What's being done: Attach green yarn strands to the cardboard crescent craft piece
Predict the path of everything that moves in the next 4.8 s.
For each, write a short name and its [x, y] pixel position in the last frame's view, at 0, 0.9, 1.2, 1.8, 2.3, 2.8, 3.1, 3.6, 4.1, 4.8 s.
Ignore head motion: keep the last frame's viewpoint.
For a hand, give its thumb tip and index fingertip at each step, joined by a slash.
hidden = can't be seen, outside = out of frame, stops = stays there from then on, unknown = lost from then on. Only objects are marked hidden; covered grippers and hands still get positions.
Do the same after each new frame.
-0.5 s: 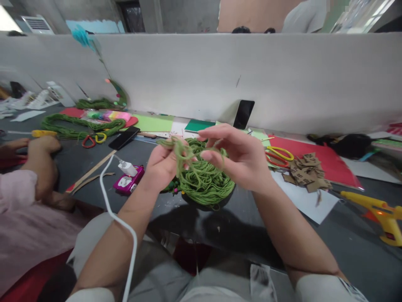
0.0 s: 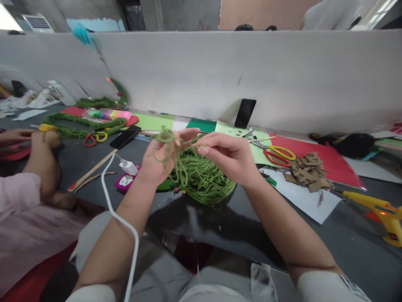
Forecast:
left hand: [179, 140]/[179, 146] [217, 242]/[223, 244] [216, 278]/[223, 267] [199, 162]/[204, 152] [195, 158]/[197, 158] [189, 152]/[188, 153] [190, 156]/[190, 159] [196, 169]/[197, 170] [184, 158]/[186, 160] [191, 160]/[192, 161]
right hand: [199, 153]/[195, 155] [189, 155]/[194, 159] [199, 161]/[203, 167] [206, 177]/[206, 182] [202, 164]/[211, 173] [203, 160]/[203, 161] [199, 160]/[201, 161] [199, 162]/[201, 160] [202, 165]/[200, 161] [203, 166]/[200, 162]

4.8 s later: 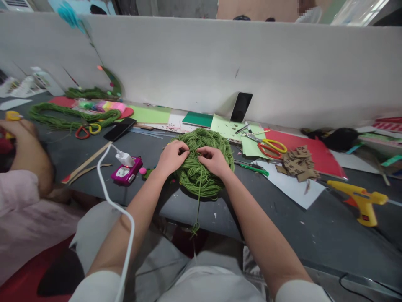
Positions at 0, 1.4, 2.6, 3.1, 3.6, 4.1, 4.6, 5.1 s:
left hand: [188, 152]/[188, 153] [185, 153]/[187, 146] [196, 163]/[197, 164] [187, 158]/[196, 158] [200, 167]/[200, 162] [196, 162]/[196, 162] [201, 171]/[205, 163] [203, 164]/[206, 152]
right hand: [199, 157]/[196, 153] [197, 154]/[198, 153] [205, 162]/[200, 159] [197, 152]/[193, 152] [203, 162]/[196, 160] [194, 157]/[191, 155] [208, 160]/[200, 158] [233, 191]/[220, 196]

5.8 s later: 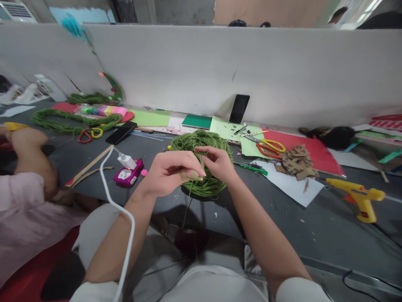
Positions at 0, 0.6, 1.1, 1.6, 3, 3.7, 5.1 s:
left hand: [198, 176]/[202, 179] [201, 167]/[206, 161] [201, 175]/[208, 181] [197, 165]/[206, 152] [195, 165]/[199, 167] [201, 212]/[208, 218] [134, 172]/[148, 181]
right hand: [199, 157]/[194, 151] [215, 197]/[207, 193] [201, 158]/[195, 150] [216, 191]/[208, 192] [239, 211]/[230, 210] [210, 169]/[206, 167] [197, 173]/[191, 169]

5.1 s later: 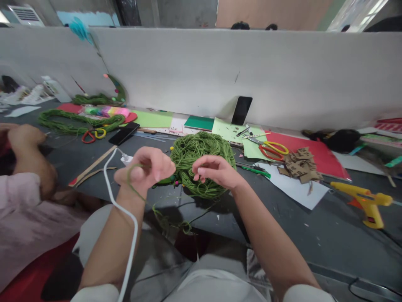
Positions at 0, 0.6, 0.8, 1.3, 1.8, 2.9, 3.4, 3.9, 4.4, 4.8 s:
left hand: [140, 173]/[153, 182] [194, 166]/[206, 154] [185, 152]/[178, 157] [191, 162]/[183, 142] [188, 160]/[186, 146] [186, 152]/[183, 141] [188, 156]/[188, 144] [185, 155]/[184, 146] [184, 154]/[184, 143] [182, 153]/[183, 142]
right hand: [200, 175]/[195, 170] [211, 153]/[212, 150] [223, 151]/[222, 149] [222, 161]/[220, 165] [230, 150]/[228, 150] [200, 160]/[203, 166] [202, 157]/[199, 160] [202, 155]/[201, 158] [207, 149]/[209, 154] [214, 147]/[216, 151]

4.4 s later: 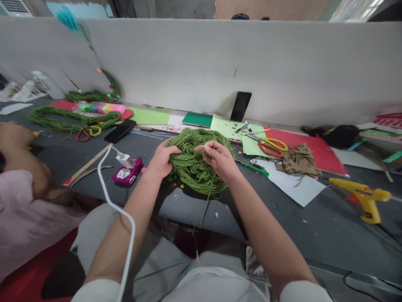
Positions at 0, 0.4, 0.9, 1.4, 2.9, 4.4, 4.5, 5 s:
left hand: [181, 152]/[181, 140] [179, 150]/[179, 139] [179, 150]/[176, 136] [180, 151]/[177, 136] [178, 151]/[175, 135] [177, 149]/[174, 135] [178, 149]/[175, 135] [179, 140]/[178, 133]
right hand: [205, 146]/[206, 151] [211, 143]/[213, 148] [204, 156]/[219, 162] [219, 137]/[228, 150] [224, 137]/[228, 152] [247, 134]/[255, 147] [248, 133]/[256, 147] [188, 169]/[200, 158]

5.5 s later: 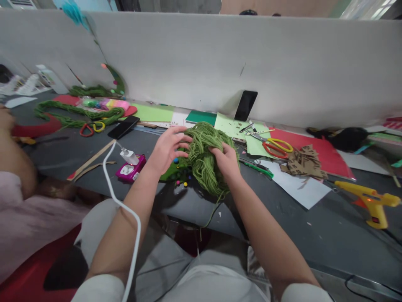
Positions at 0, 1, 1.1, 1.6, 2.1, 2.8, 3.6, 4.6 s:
left hand: [186, 137]/[186, 130] [187, 142]/[187, 137] [192, 143]/[186, 137] [191, 150]/[183, 135] [190, 149]/[182, 135] [189, 145]/[183, 134] [190, 143]/[192, 135] [191, 149]/[193, 136]
right hand: [209, 147]/[210, 150] [218, 144]/[211, 142] [231, 135]/[221, 137] [213, 159]/[217, 156] [241, 135]/[239, 146] [211, 162]/[218, 165] [197, 160]/[203, 154] [206, 150]/[206, 154]

